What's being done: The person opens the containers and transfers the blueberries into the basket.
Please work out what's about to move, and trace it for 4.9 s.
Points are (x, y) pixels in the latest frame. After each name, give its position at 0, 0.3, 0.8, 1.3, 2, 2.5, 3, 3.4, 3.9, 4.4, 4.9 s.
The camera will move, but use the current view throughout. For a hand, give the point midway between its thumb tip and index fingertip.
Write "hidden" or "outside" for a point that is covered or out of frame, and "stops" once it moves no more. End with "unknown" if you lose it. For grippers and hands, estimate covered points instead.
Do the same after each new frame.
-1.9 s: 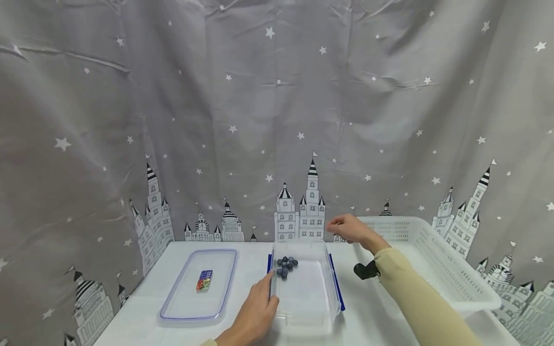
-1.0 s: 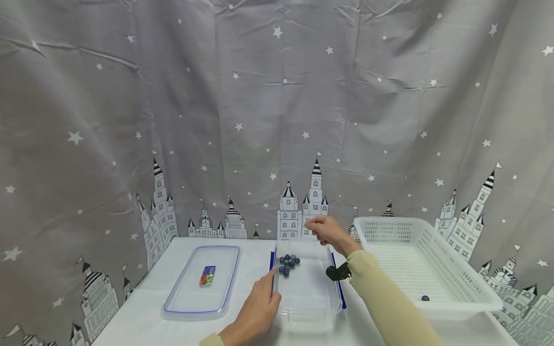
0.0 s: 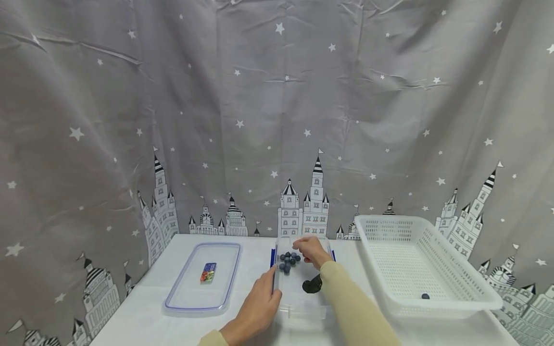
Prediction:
blueberry: (292, 261) (292, 261) hidden hidden (292, 262) (291, 262) (292, 261) (292, 261) (292, 255) (296, 241) (311, 229)
right hand: (283, 246) (284, 252) (284, 260) (283, 262) (284, 264) (283, 264) (283, 264) (282, 263) (282, 254) (286, 241) (303, 229)

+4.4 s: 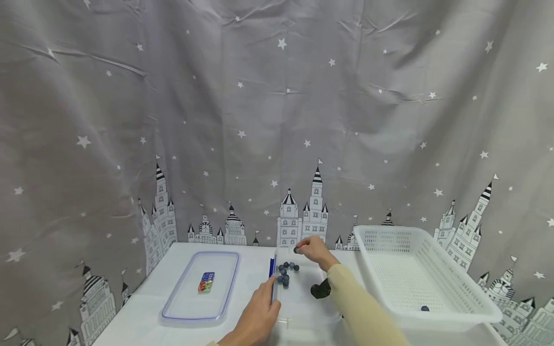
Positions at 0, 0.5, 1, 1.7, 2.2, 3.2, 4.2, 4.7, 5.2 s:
blueberry: (295, 250) (310, 237) (333, 229) (369, 232) (385, 246) (396, 267) (394, 272) (391, 281) (391, 281)
right hand: (286, 249) (302, 237) (324, 230) (361, 231) (377, 246) (390, 269) (390, 273) (379, 262) (352, 239)

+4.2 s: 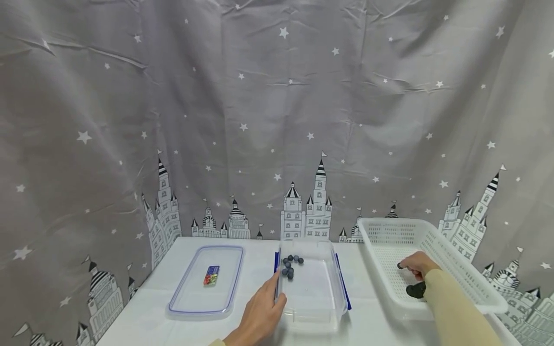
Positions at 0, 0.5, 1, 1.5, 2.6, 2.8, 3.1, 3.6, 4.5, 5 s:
right hand: (394, 266) (383, 255) (356, 233) (326, 230) (283, 247) (279, 252) (283, 260) (286, 270) (283, 274) (283, 275)

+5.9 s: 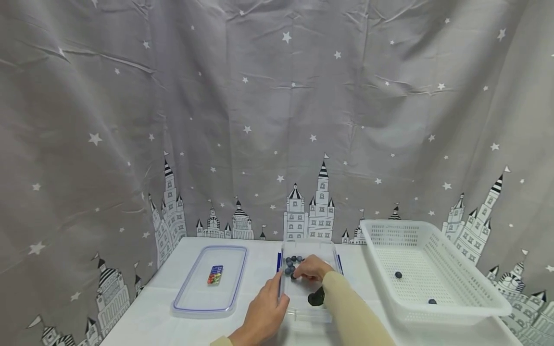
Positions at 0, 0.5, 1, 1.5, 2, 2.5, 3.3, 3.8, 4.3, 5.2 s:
blueberry: (293, 277) (293, 270) (299, 255) (311, 243) (328, 235) (353, 230) (388, 241) (404, 262) hidden hidden
right hand: (287, 275) (285, 267) (290, 253) (301, 242) (319, 233) (343, 227) (380, 245) (399, 263) unknown

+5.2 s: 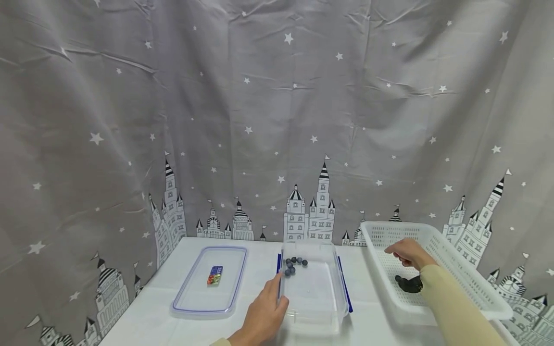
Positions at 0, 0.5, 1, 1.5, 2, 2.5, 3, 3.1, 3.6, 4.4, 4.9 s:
right hand: (377, 254) (350, 238) (320, 240) (300, 244) (291, 249) (288, 254) (288, 266) (288, 268) stops

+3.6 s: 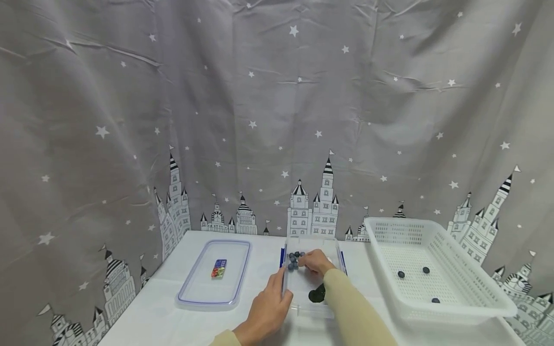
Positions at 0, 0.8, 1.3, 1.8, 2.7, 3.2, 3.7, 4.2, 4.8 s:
blueberry: (295, 265) (296, 265) (296, 267) (297, 262) (312, 235) (348, 225) (376, 226) (394, 235) (402, 250)
right hand: (289, 265) (290, 265) (288, 266) (291, 261) (302, 234) (338, 226) (366, 226) (382, 237) (394, 254)

